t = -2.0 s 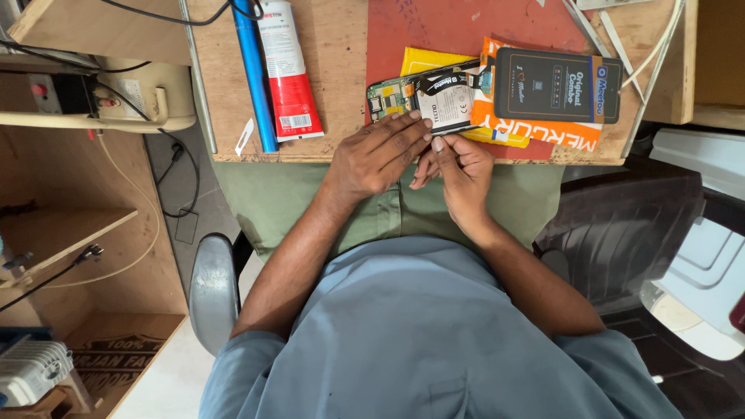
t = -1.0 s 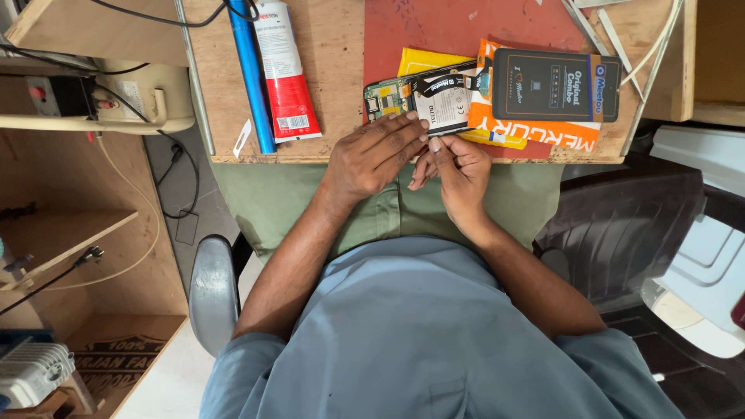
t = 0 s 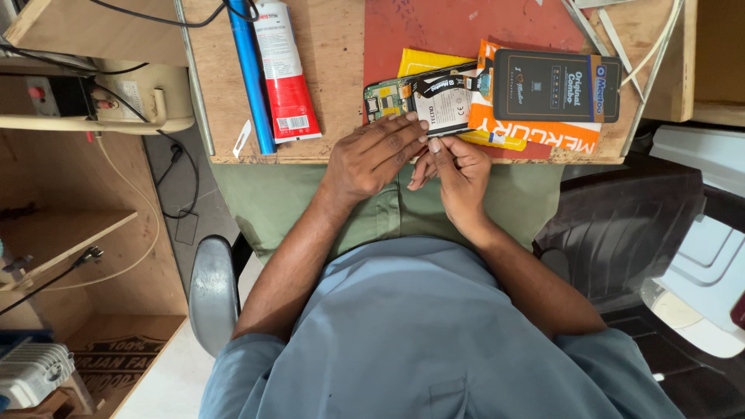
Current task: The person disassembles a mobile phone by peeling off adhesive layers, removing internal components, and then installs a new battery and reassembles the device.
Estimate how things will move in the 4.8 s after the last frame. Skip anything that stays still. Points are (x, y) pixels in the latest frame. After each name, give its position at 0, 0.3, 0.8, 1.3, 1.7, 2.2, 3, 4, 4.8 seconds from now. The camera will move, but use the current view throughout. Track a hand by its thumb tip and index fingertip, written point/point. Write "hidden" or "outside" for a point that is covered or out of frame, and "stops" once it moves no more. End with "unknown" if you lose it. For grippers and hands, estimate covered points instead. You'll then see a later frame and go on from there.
opened phone body with battery: (424, 100) (424, 101) (423, 101) (423, 102) (423, 103) (424, 102) (425, 103) (406, 97) (398, 100)
left hand: (414, 152)/(423, 134) (415, 152)/(422, 135) (401, 144)/(404, 131) (401, 144)/(405, 133) (401, 143)/(406, 134) (400, 143)/(407, 135) (399, 145)/(406, 134) (377, 135)/(379, 126) (375, 136)/(371, 111)
right hand: (435, 142)/(420, 151) (435, 142)/(421, 152) (436, 141)/(420, 147) (435, 142)/(419, 147) (435, 143)/(420, 148) (436, 143)/(421, 152) (435, 143)/(418, 147) (501, 144)/(538, 103) (548, 136)/(606, 79)

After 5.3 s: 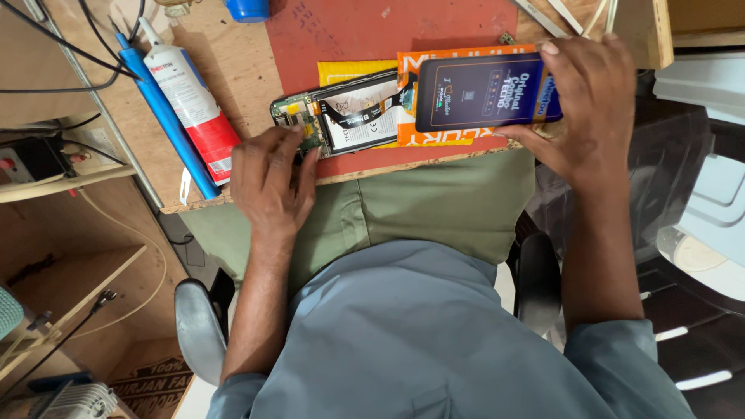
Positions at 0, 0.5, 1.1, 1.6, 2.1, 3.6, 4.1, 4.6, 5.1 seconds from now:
left hand: (317, 150)/(299, 125) (336, 153)/(313, 110) (335, 153)/(313, 108) (334, 154)/(312, 108) (312, 141)/(298, 117) (320, 145)/(314, 136) (319, 144)/(313, 138) (316, 144)/(310, 137) (309, 144)/(304, 136)
right hand: (495, 138)/(552, 52) (492, 138)/(546, 60) (509, 139)/(564, 58) (506, 144)/(563, 58) (512, 137)/(569, 56) (509, 139)/(562, 58) (513, 135)/(574, 62) (522, 139)/(586, 78) (524, 137)/(592, 87)

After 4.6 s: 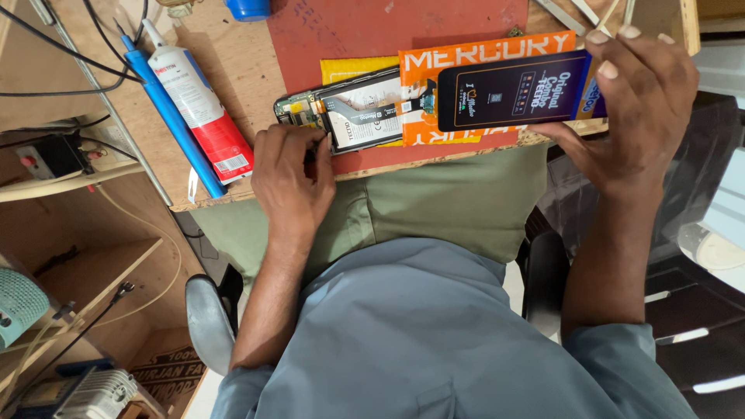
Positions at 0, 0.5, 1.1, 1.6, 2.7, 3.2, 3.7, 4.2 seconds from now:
opened phone body with battery: (343, 113) (343, 115) (341, 116) (342, 116) (326, 123) (334, 119) (339, 116) (344, 115)
black replacement phone screen: (523, 91) (522, 92) (524, 93) (524, 92) (474, 101) (498, 97) (498, 94) (508, 94)
orange Mercury packet: (487, 88) (487, 89) (486, 90) (487, 91) (450, 104) (479, 98) (488, 94) (499, 96)
left hand: (324, 141)/(318, 135) (317, 142)/(312, 134) (317, 142)/(312, 135) (318, 142)/(313, 137) (338, 161)/(301, 86) (343, 160)/(299, 86) (343, 162)/(303, 90) (341, 166)/(310, 86)
right hand: (536, 136)/(606, 73) (539, 134)/(612, 83) (539, 136)/(616, 87) (533, 135)/(616, 77) (477, 150)/(527, 48) (503, 139)/(555, 48) (510, 144)/(563, 40) (413, 230)/(402, 212)

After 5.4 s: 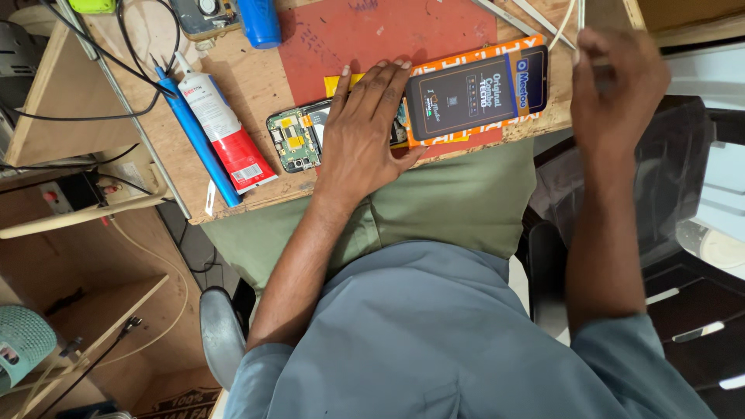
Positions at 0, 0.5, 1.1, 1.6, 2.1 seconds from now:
metal tweezers: (544, 21) (535, 8) (483, 9) (398, 55) hidden
left hand: (423, 146)/(404, 62) (419, 151)/(405, 58) (427, 154)/(405, 65) (324, 99)/(401, 95) (334, 118)/(359, 97)
right hand: (581, 60)/(584, 39) (559, 22)/(564, 10) (502, 10)/(500, 5) (422, 60)/(431, 44) outside

